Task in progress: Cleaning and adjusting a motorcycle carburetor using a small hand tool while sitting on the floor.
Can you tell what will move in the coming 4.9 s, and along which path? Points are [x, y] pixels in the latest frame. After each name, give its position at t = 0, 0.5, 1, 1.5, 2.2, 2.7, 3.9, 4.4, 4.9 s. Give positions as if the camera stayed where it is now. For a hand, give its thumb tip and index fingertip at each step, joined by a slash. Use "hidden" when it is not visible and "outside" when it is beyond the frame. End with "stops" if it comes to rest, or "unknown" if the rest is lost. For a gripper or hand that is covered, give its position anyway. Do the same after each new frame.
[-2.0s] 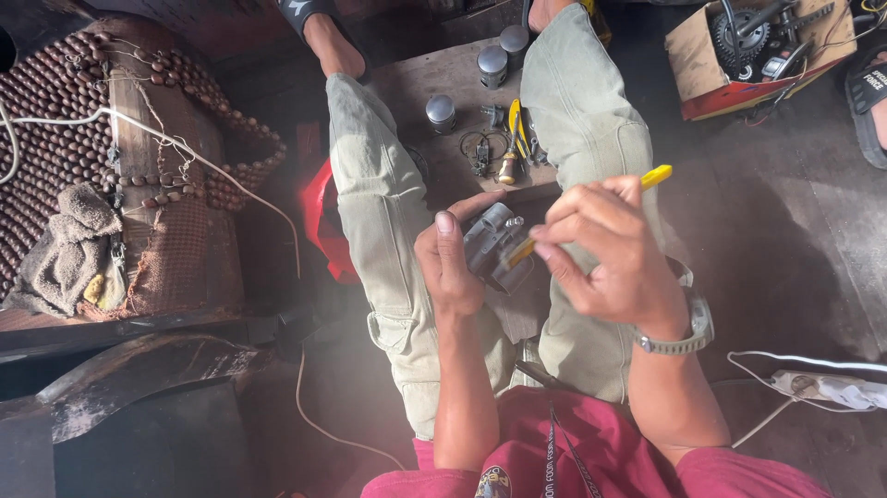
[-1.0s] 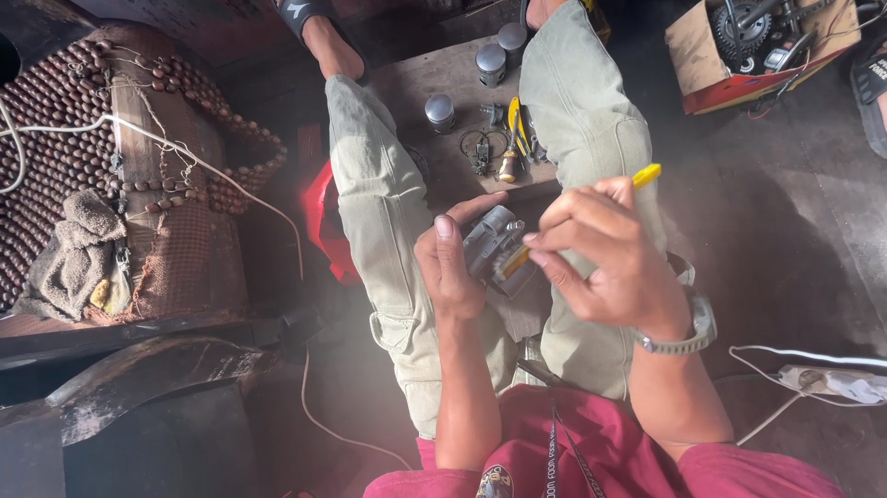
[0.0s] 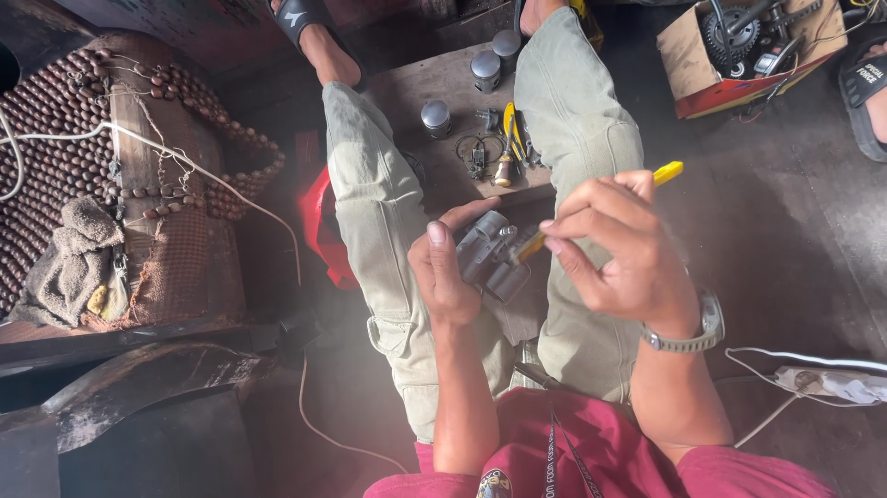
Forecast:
yellow toothbrush: [596, 213] [586, 220] [577, 232] [588, 226] [587, 225] [579, 232] [589, 233] [593, 232] [614, 219]
right hand: [544, 240]/[546, 245] [535, 248]/[536, 255] [529, 257]/[533, 264] [538, 249]/[541, 254] [539, 252]/[540, 260] [535, 255]/[536, 261] [540, 261]/[541, 269] [543, 258]/[544, 263] [557, 250]/[558, 256]

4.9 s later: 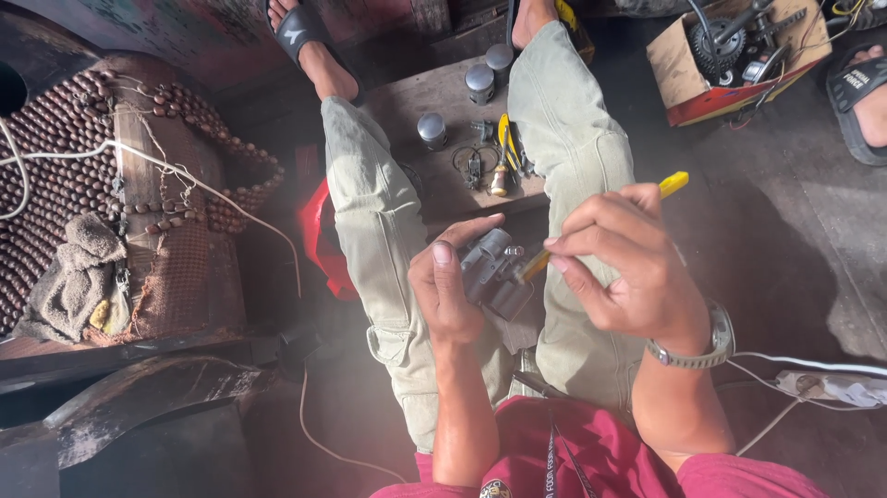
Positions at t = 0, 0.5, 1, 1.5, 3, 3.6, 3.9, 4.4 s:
yellow toothbrush: [601, 227] [592, 233] [573, 250] [596, 234] [596, 239] [590, 243] [587, 246] [600, 236]
right hand: [547, 258]/[548, 264] [540, 268]/[541, 272] [531, 278]/[532, 285] [544, 264]/[547, 272] [546, 268]/[550, 277] [541, 270]/[543, 278] [540, 273]/[540, 279] [550, 270]/[548, 276]

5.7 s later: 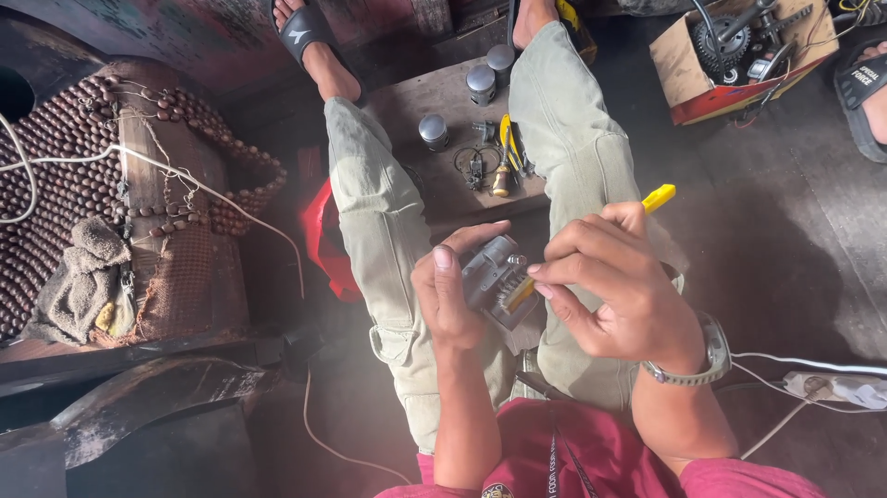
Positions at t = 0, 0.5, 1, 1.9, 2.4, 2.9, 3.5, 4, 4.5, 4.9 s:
yellow toothbrush: [589, 246] [597, 245] [597, 243] [602, 243] [607, 240] [599, 252] [602, 247] [593, 251] [595, 249] [588, 247]
left hand: [439, 253]/[505, 227] [440, 256]/[507, 226] [444, 255]/[510, 225] [439, 255]/[507, 225] [451, 255]/[511, 236] [453, 253]/[512, 234] [454, 252]/[512, 234] [453, 248]/[513, 232] [451, 242]/[516, 225] [454, 238]/[518, 224]
right hand: [542, 275]/[539, 280] [546, 274]/[549, 283] [548, 274]/[548, 282] [551, 274]/[551, 282] [556, 275]/[558, 275] [551, 283]/[549, 286] [552, 282]/[552, 284] [551, 283]/[550, 284] [548, 276]/[552, 278] [541, 280]/[542, 282]

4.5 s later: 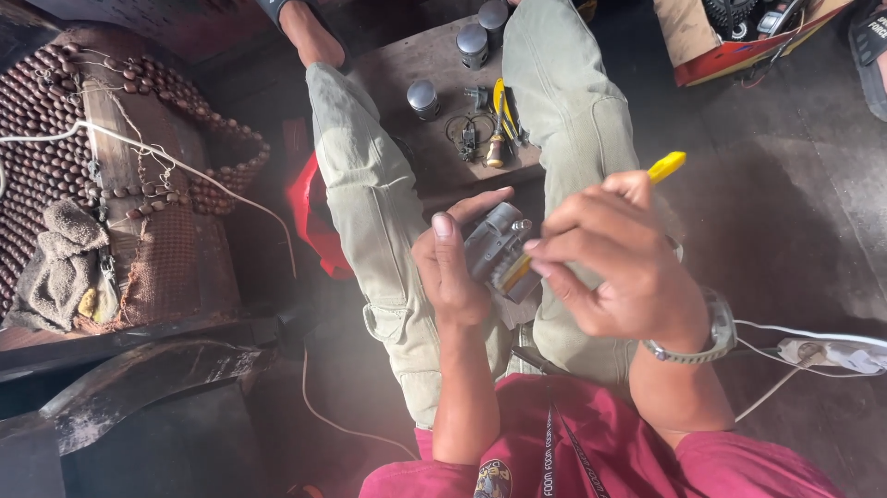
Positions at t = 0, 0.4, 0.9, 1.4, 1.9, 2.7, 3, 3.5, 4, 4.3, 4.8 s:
gray metal carburetor: [499, 249] [500, 247] [497, 239] [495, 238] [501, 239] [496, 230] stops
yellow toothbrush: [590, 223] [583, 221] [582, 217] [597, 203] [611, 191] [604, 194] [594, 198] [595, 202] [601, 196] [598, 198] [581, 213]
left hand: [436, 218]/[506, 198] [439, 215]/[509, 197] [435, 210]/[499, 192] [434, 208]/[497, 189] [440, 208]/[502, 191] [437, 220]/[491, 184] [435, 224]/[485, 181] [435, 224]/[485, 181] [425, 218]/[490, 183] [425, 219]/[483, 179] [437, 224]/[478, 176]
right hand: [540, 252]/[544, 254] [533, 257]/[534, 259] [531, 243]/[536, 244] [542, 228]/[547, 233] [561, 213]/[562, 217] [544, 214]/[551, 222] [545, 210]/[549, 214] [546, 204]/[550, 210] [549, 208]/[553, 211] [546, 205]/[548, 208] [530, 214]/[532, 213]

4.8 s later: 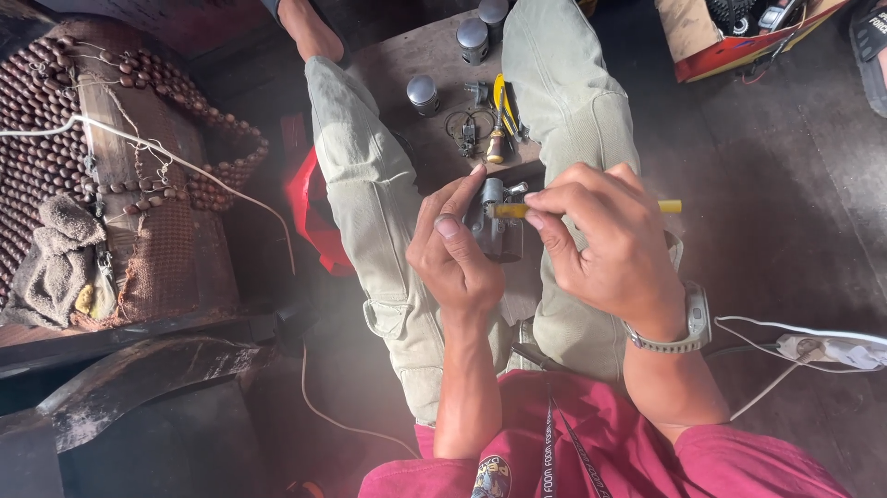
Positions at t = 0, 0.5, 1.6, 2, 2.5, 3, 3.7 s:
yellow toothbrush: [585, 209] [592, 228] [587, 225] [585, 223] [582, 225] stops
left hand: [440, 219]/[480, 171] [443, 222]/[482, 175] [434, 220]/[480, 175] [430, 225]/[475, 179] stops
right hand: [533, 210]/[535, 209] [533, 218]/[543, 228] [531, 219]/[542, 227] [528, 221]/[543, 230] [523, 218]/[541, 231] [519, 223]/[536, 231] [525, 230]/[543, 237]

